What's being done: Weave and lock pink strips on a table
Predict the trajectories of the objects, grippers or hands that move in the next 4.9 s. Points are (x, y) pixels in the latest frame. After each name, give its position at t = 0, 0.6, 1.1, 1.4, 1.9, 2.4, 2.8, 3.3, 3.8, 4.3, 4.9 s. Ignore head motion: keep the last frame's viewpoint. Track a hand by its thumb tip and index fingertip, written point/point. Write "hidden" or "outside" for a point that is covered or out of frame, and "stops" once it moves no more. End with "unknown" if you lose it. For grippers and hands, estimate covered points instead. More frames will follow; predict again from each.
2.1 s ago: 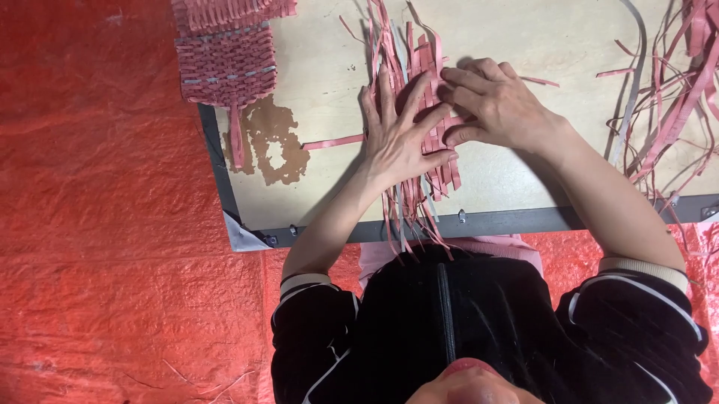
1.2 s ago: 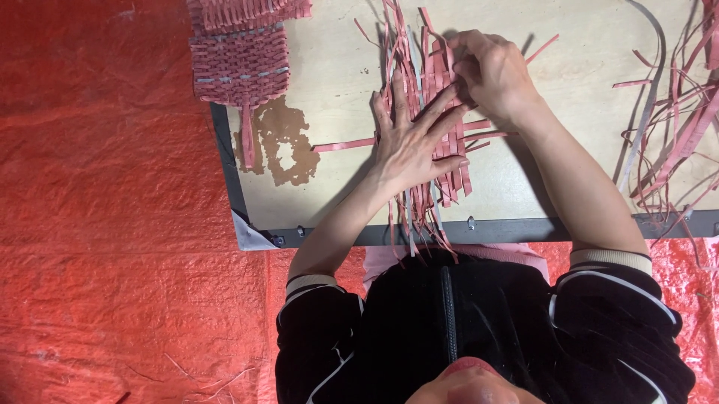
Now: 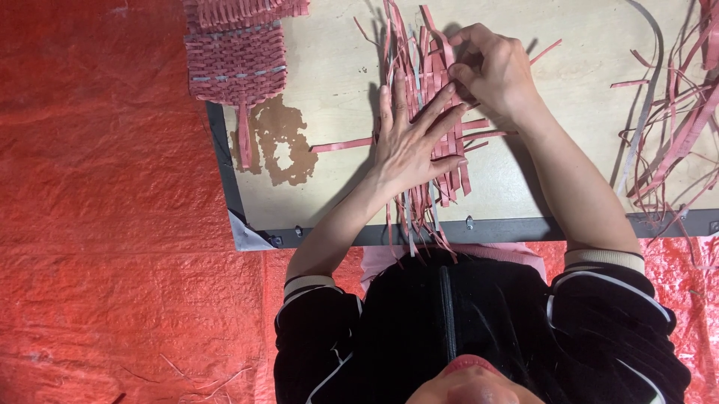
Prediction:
right hand: (455, 67)/(456, 40) (457, 70)/(455, 43) (458, 81)/(448, 59) (458, 102)/(445, 60) (459, 103)/(447, 61) (467, 154)/(445, 65) (465, 146)/(445, 63) (462, 134)/(443, 63) (462, 145)/(447, 62) (459, 144)/(449, 70) (481, 78)/(460, 54)

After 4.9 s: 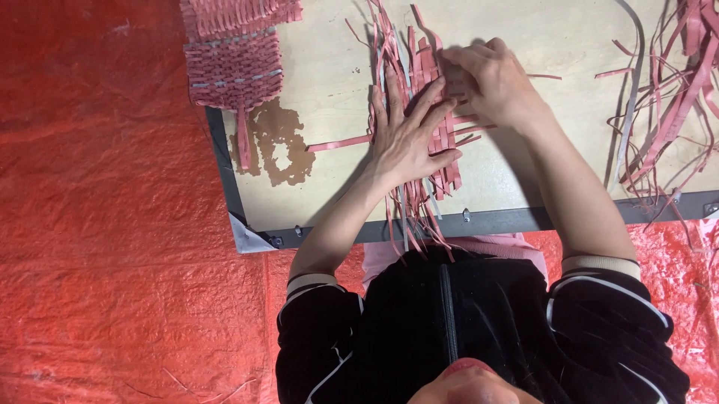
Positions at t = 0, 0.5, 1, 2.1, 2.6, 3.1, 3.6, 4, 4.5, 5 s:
left hand: (462, 156)/(454, 98) (457, 153)/(440, 97) (456, 153)/(445, 95) (369, 104)/(374, 88) (367, 138)/(364, 131) (379, 72)/(375, 74) (373, 75)/(372, 74) (410, 96)/(411, 85) (444, 126)/(439, 94) (452, 140)/(446, 90)
right hand: (467, 77)/(445, 54) (446, 64)/(441, 47) (448, 62)/(447, 47) (435, 78)/(426, 73) (430, 83)/(423, 76) (426, 83)/(419, 79) (430, 81)/(422, 79) (422, 73)/(426, 55) (475, 72)/(454, 44) (461, 60)/(447, 55)

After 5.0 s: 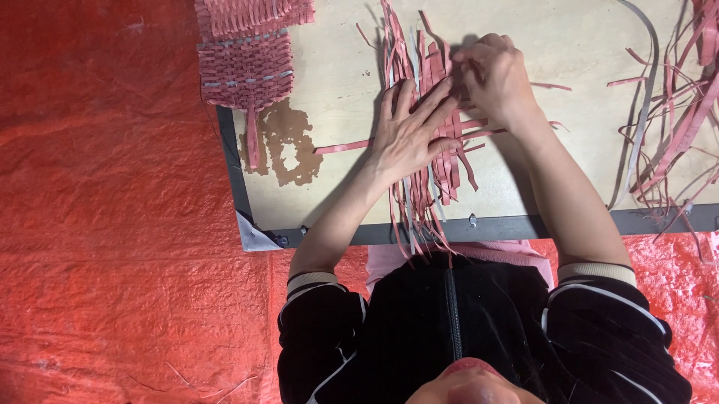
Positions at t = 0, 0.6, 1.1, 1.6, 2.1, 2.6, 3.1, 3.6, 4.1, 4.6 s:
long pink strip: (454, 99) (457, 100) (458, 100) (456, 98) (456, 98) (460, 96) (462, 95) (466, 96) (497, 82) (559, 84)
left hand: (459, 144)/(455, 95) (460, 143)/(458, 93) (462, 143)/(459, 92) (461, 140)/(458, 93) (460, 140)/(456, 96) (459, 139)/(457, 93) (461, 139)/(451, 84) stops
right hand: (470, 65)/(457, 60) (460, 70)/(459, 73) (470, 69)/(456, 36) (460, 65)/(458, 66) (451, 63)/(457, 59) (464, 60)/(464, 64) (467, 59)/(466, 67) (475, 61)/(475, 64) (512, 43)/(503, 45) (527, 52)/(523, 48)

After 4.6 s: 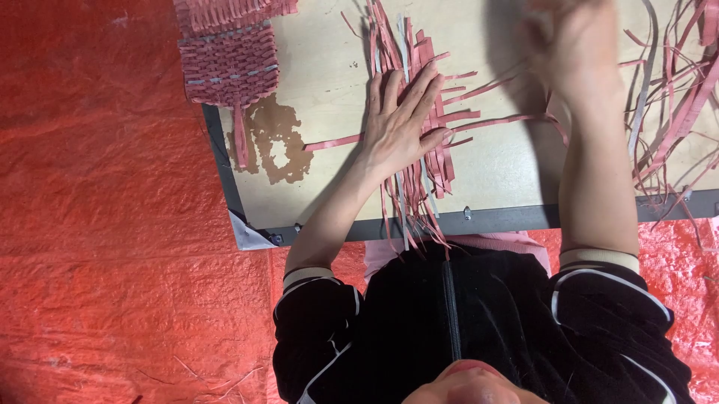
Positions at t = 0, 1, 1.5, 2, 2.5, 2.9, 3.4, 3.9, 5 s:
right hand: (518, 39)/(514, 34) (467, 66)/(443, 56) (461, 61)/(443, 54) (467, 64)/(448, 49) (469, 67)/(451, 50) (470, 69)/(451, 50) (469, 68)/(451, 51) (470, 71)/(452, 50) (453, 65)/(443, 64)

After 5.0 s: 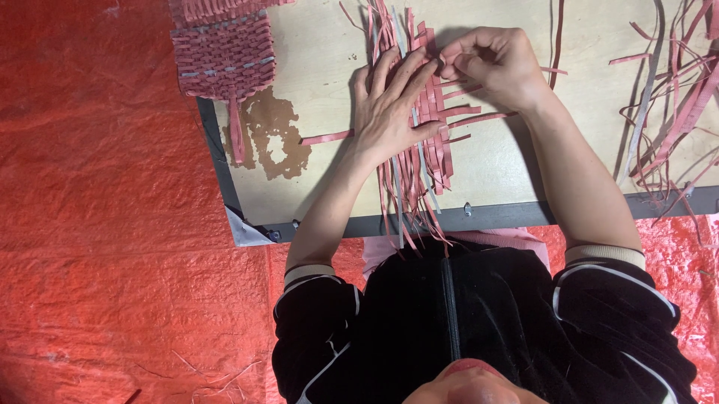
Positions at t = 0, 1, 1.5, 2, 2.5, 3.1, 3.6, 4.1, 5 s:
left hand: (446, 127)/(431, 59) (442, 128)/(405, 56) (444, 129)/(413, 55) stops
right hand: (455, 57)/(445, 55) (419, 66)/(417, 66) (434, 72)/(450, 72) (431, 67)/(435, 64) (443, 67)/(439, 73) (444, 71)/(433, 71) (437, 73)/(436, 72) (442, 66)/(434, 69) (442, 66)/(433, 70)

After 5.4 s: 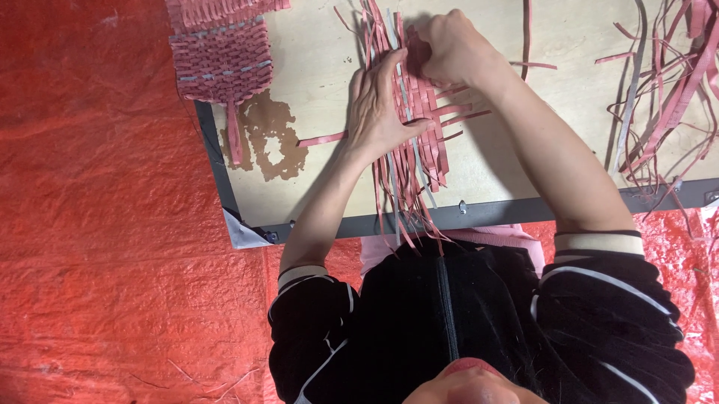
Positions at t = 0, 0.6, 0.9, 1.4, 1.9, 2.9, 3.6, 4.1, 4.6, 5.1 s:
partly woven pink and grey strip panel: (403, 113) (403, 113) (403, 113) (403, 113) (403, 113) (396, 111) (394, 107) (391, 111) (385, 122) (389, 121)
left hand: (432, 125)/(397, 52) (432, 123)/(399, 56) (434, 125)/(399, 57) (433, 125)/(396, 58) (432, 125)/(398, 58) (352, 75)/(344, 56) (361, 70)/(358, 55) (355, 65)/(362, 56) (370, 105)/(374, 90) (373, 93)/(378, 82)
right hand: (438, 68)/(432, 63) (423, 64)/(428, 59) (421, 55)/(432, 66) (424, 71)/(427, 70) (415, 65)/(421, 65) (428, 56)/(423, 47) (431, 43)/(437, 30) (428, 47)/(431, 30) (418, 58)/(420, 46) (424, 48)/(416, 49)

